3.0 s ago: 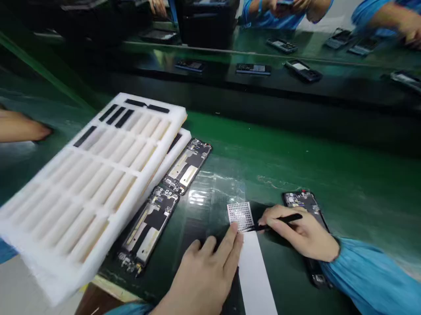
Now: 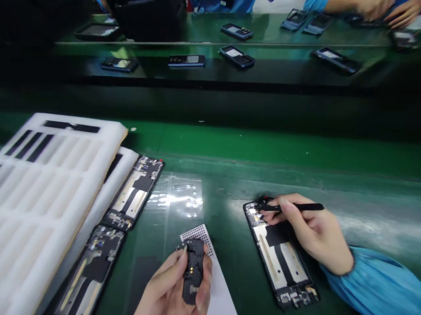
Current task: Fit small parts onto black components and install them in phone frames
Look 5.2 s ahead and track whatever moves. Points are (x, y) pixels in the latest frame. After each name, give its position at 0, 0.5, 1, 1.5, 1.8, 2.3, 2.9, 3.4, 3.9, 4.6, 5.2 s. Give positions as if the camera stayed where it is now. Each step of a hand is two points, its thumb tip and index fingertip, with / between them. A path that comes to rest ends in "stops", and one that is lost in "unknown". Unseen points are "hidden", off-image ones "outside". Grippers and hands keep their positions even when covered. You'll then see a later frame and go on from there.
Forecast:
black tweezers: (291, 207) (294, 208) (296, 224) (324, 192) (205, 173) (205, 174) (209, 183) (197, 201) (203, 208) (318, 206) (307, 206)
black plastic speaker module: hidden (194, 273) (193, 274) (175, 269) (171, 258) (165, 241) (158, 220) (160, 230) (164, 231) outside (293, 279)
black and silver phone frame: (280, 254) (280, 254) (280, 254) (280, 254) (280, 254) (280, 254) (280, 254) (280, 254) (280, 254) (280, 254) (281, 243)
right hand: (282, 202)/(274, 222) (282, 204)/(273, 224) (283, 218)/(272, 217) (304, 181)/(295, 187) (194, 160)/(201, 173) (198, 171)/(198, 182) (201, 173)/(193, 196) (194, 195)/(184, 204) (215, 185)/(199, 191) (305, 209)/(303, 215) (297, 213)/(292, 216)

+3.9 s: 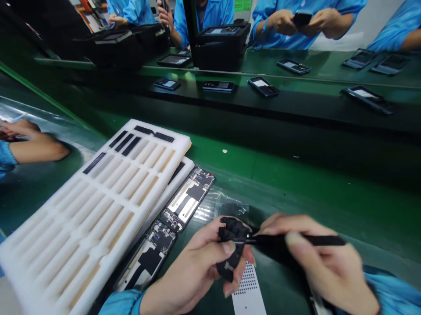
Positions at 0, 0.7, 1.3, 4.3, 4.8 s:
black tweezers: (289, 240) (400, 275) (380, 270) hidden hidden
black plastic speaker module: (232, 246) outside outside hidden hidden
black plastic speaker module: hidden hidden hidden outside (202, 281)
black and silver phone frame: (333, 306) (333, 306) (341, 302) outside outside
left hand: (236, 239)/(245, 245) outside outside outside/(212, 306) (186, 290)/(209, 268)
right hand: (304, 221)/(285, 222) (377, 272)/(376, 279) (365, 273)/(357, 275) unknown

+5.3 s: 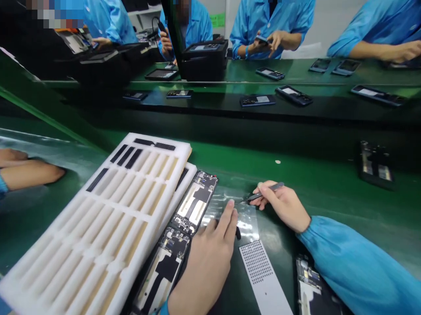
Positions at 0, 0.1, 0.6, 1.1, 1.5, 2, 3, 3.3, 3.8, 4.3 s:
black tweezers: (263, 192) (261, 194) (262, 195) (287, 221) (291, 228) (335, 188) (277, 293) (278, 303) outside (305, 275)
black plastic speaker module: (237, 234) (237, 234) (238, 237) (239, 241) (244, 247) (223, 237) (211, 308) outside outside hidden
left hand: (211, 241)/(233, 213) (216, 236)/(235, 209) (220, 232)/(236, 209) (244, 239)/(256, 230) (249, 248)/(261, 242) (231, 250)/(227, 220) (219, 304)/(230, 285) outside/(243, 297) outside/(241, 292) outside/(257, 290)
right hand: (257, 185)/(254, 196) (258, 185)/(254, 198) (257, 189)/(253, 204) (282, 213)/(267, 226) (285, 219)/(269, 229) (325, 187)/(304, 196) (276, 275)/outside (271, 286)/outside (290, 303)/(269, 299) (297, 273)/(288, 284)

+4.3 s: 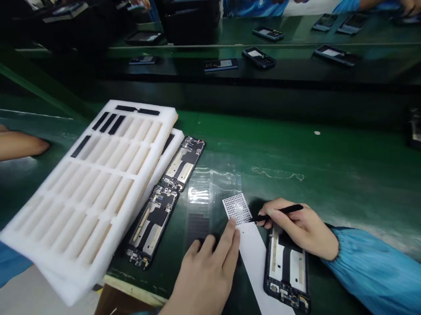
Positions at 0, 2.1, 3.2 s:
black tweezers: (275, 214) (331, 212) hidden
black and silver phone frame: (287, 262) (287, 262) (283, 244)
right hand: (268, 212)/(261, 222) (324, 201)/(306, 202) (303, 295)/(312, 289)

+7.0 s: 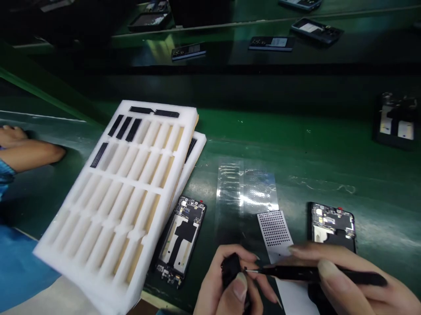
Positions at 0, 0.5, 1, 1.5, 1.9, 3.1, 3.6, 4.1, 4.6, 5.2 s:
black tweezers: hidden hidden hidden (284, 166) (286, 166) (311, 208) (365, 175) (335, 254) (340, 255) (324, 231)
black plastic speaker module: (233, 276) (243, 280) (230, 252) hidden hidden (257, 221) (243, 216) hidden hidden hidden
left hand: (236, 273)/(247, 263) (257, 283)/(265, 266) (239, 251)/(243, 232) (227, 218)/(249, 189) (226, 218)/(246, 191) (266, 220)/(273, 209) (256, 227)/(254, 202) (249, 272)/(276, 251) (255, 267)/(277, 245) (250, 269)/(276, 245)

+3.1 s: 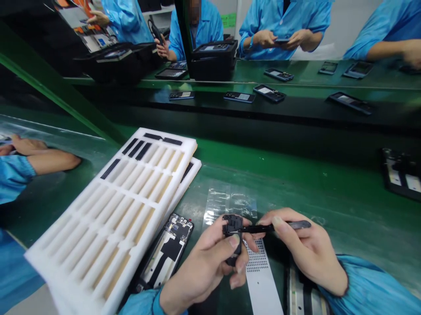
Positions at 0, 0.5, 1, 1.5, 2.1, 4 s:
black tweezers: (273, 227) (311, 204) (303, 280) (307, 282) (293, 256) (359, 219)
black plastic speaker module: (232, 237) (224, 234) hidden hidden hidden hidden
left hand: (239, 236)/(246, 228) (232, 244)/(235, 223) (228, 300)/(257, 279) (235, 297)/(258, 273) (230, 298)/(257, 274) unknown
right hand: (273, 220)/(262, 228) (311, 207)/(293, 212) (305, 279)/(291, 278) (304, 279)/(291, 278) (289, 253)/(270, 248) (378, 208)/(349, 206)

